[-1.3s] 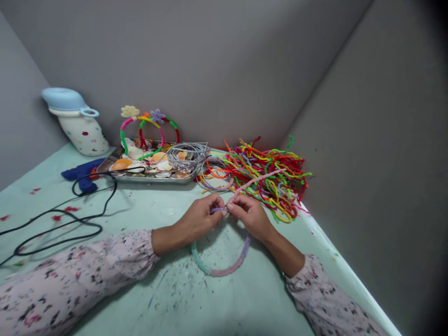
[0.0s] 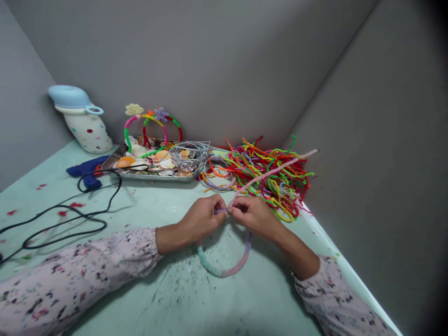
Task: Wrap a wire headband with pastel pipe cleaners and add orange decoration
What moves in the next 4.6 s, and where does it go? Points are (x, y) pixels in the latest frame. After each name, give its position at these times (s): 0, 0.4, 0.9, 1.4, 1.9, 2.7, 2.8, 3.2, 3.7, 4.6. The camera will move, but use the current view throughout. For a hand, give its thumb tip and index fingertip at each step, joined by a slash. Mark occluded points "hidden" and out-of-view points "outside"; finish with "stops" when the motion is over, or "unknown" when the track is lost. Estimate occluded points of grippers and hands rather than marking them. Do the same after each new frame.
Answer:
pastel-wrapped wire headband: (217, 273) (217, 276) (215, 270) (214, 268) (215, 270) (215, 270) (216, 271) (215, 270) (214, 267) (214, 265)
light pink pipe cleaner: (270, 173) (253, 174) (258, 175) (259, 176) (248, 166) (247, 167) (247, 166) (257, 165) (284, 184) (237, 276)
right hand: (233, 210)/(233, 217) (233, 212)/(233, 218) (232, 208)/(231, 214) (231, 203)/(230, 207) (232, 200)/(231, 207) (231, 200)/(231, 201) (231, 200)/(231, 201) (230, 200)/(230, 201) (232, 204)/(230, 206) (229, 222)/(227, 227)

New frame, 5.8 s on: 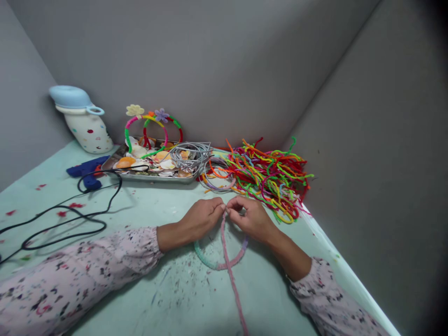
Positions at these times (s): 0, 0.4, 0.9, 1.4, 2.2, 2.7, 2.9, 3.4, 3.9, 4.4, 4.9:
light pink pipe cleaner: (231, 273) (231, 274) (230, 274) (231, 275) (229, 275) (229, 275) (232, 271) (224, 278) (228, 278) (225, 278) (222, 276)
left hand: (224, 205)/(219, 216) (224, 205)/(219, 216) (224, 205)/(222, 210) (224, 205)/(222, 211) (227, 206)/(225, 210) (226, 203)/(224, 208) (225, 201)/(222, 206) (226, 201)/(221, 206) (229, 206)/(224, 209) stops
right hand: (230, 210)/(227, 211) (229, 212)/(228, 213) (230, 210)/(229, 212) (227, 211)/(229, 211) (231, 208)/(233, 213) (230, 208)/(230, 209) (238, 199)/(232, 195) (230, 213)/(227, 203) (229, 210)/(227, 207) stops

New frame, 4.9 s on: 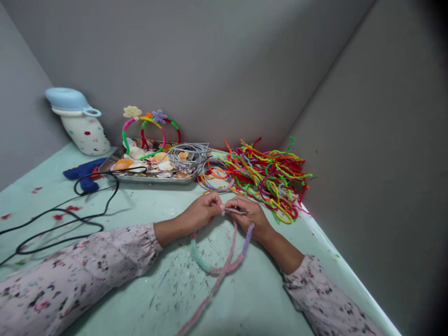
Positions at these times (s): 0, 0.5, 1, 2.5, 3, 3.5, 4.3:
pastel-wrapped wire headband: (211, 272) (210, 272) (212, 269) (213, 261) (212, 263) (213, 260) (210, 264)
light pink pipe cleaner: (222, 275) (221, 276) (223, 274) (231, 260) (240, 241) (246, 220) (256, 180)
right hand: (228, 211)/(225, 209) (229, 211)/(224, 209) (232, 209)/(226, 205) (230, 205)/(228, 200) (233, 201)/(235, 191) (242, 200)/(239, 189) (259, 189)/(257, 177)

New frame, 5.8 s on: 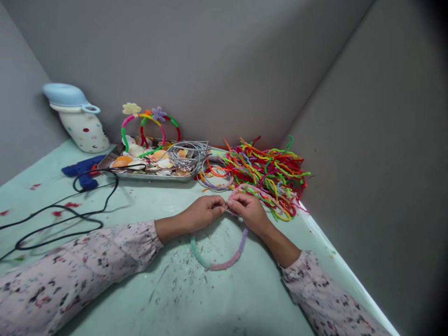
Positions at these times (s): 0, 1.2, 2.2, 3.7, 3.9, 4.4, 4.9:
pastel-wrapped wire headband: (209, 267) (211, 262) (213, 259) stops
light pink pipe cleaner: (256, 190) (256, 192) (254, 197) (252, 220) (254, 223) (265, 232) (262, 233)

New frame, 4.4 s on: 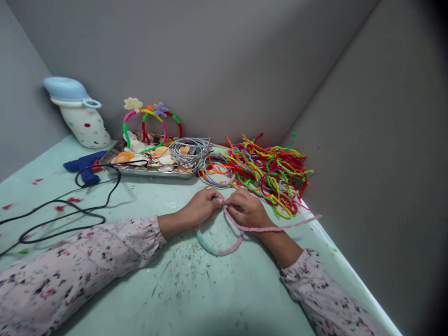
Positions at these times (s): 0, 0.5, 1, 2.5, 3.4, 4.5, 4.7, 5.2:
light pink pipe cleaner: (266, 230) (263, 231) (270, 233) (272, 246) (267, 239) (273, 247) (278, 252) (270, 236)
right hand: (231, 205)/(225, 206) (230, 203)/(226, 203) (229, 204)/(226, 203) (230, 207)/(226, 205) (234, 204)/(231, 194) (230, 206)/(225, 203) stops

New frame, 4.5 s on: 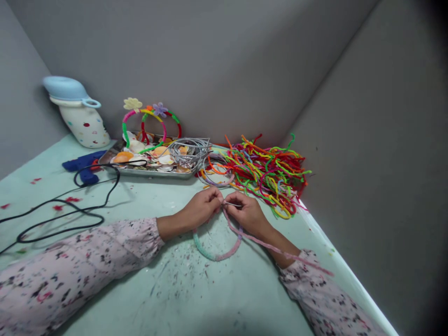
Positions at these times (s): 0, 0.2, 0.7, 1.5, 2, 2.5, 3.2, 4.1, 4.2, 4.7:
light pink pipe cleaner: (272, 248) (277, 253) (269, 237) (271, 243) (271, 243) (270, 241) (273, 242) (259, 249) (257, 242) (249, 219)
right hand: (229, 206)/(224, 203) (229, 206)/(224, 203) (228, 206)/(226, 202) (228, 207)/(226, 206) (227, 207)/(224, 206) (229, 207)/(224, 204) (229, 204)/(227, 201) (225, 207)/(220, 200) (224, 207)/(221, 202) (243, 190)/(245, 181)

